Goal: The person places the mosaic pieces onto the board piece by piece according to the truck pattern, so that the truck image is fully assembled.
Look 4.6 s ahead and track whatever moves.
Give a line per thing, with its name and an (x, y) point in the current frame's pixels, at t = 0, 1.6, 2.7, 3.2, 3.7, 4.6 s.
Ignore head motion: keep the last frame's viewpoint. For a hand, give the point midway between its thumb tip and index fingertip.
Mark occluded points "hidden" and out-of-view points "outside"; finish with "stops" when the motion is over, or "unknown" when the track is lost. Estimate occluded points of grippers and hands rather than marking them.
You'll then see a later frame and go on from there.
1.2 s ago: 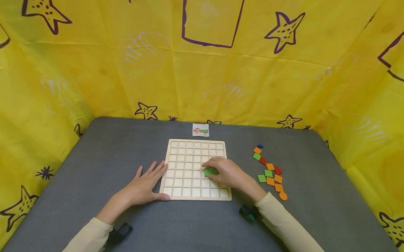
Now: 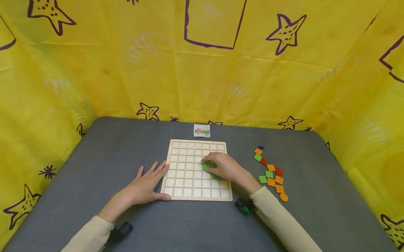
green square tile: (263, 179) (263, 179) (263, 179) (263, 179) (263, 179) (249, 173)
right hand: (201, 168) (230, 166) (253, 177) (259, 181) (258, 181) (245, 175)

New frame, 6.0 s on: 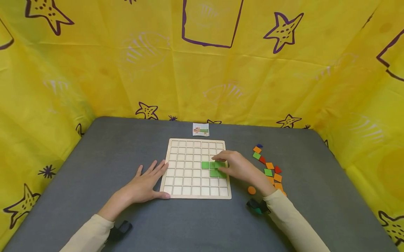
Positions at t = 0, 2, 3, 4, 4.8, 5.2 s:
green square tile: (218, 165) (197, 165) stops
right hand: (213, 166) (191, 166) (204, 163) (226, 163) (247, 164) (258, 167)

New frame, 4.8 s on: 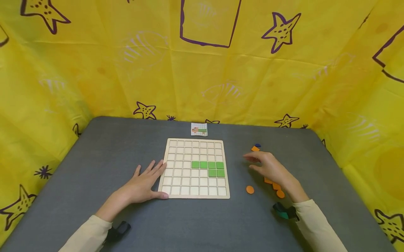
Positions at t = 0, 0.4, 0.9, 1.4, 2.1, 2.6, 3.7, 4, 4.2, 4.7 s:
green square tile: (266, 172) (266, 172) (266, 172) (267, 172) (264, 170) (257, 169) (241, 168) (237, 169) (235, 169) (231, 168)
right hand: (246, 164) (256, 167) (265, 171) (264, 174) (261, 172) (254, 170) (238, 169) (234, 170) (232, 170) (227, 169)

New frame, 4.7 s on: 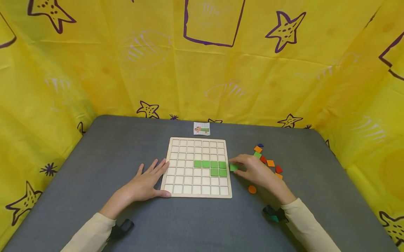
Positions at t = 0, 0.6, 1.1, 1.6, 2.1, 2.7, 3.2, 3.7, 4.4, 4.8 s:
green square tile: (234, 167) (227, 168) (221, 169) (212, 170) (208, 171) stops
right hand: (230, 169) (223, 170) (216, 171) (207, 172) (202, 173) (202, 173) (201, 173) (206, 170) (221, 167) (228, 164)

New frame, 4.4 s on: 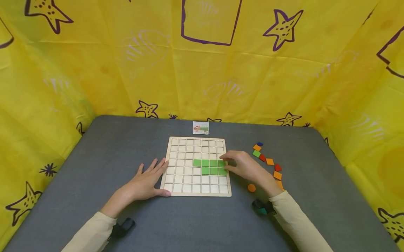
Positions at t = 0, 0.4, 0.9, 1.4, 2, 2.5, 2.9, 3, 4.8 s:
green square tile: (256, 153) (256, 153) (256, 153) (256, 153) (256, 153) (256, 154) (254, 154) (253, 155) (232, 155)
right hand: (220, 166) (227, 163) (235, 160) (243, 157) (250, 156) (253, 155) (251, 155) (250, 155) (229, 156)

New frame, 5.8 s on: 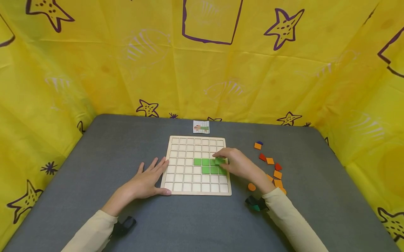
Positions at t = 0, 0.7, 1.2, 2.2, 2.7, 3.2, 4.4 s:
green square tile: (218, 161) (209, 163) (201, 166) (197, 169) stops
right hand: (214, 162) (204, 163) (196, 168) (191, 171) (192, 170) (204, 167) (235, 166)

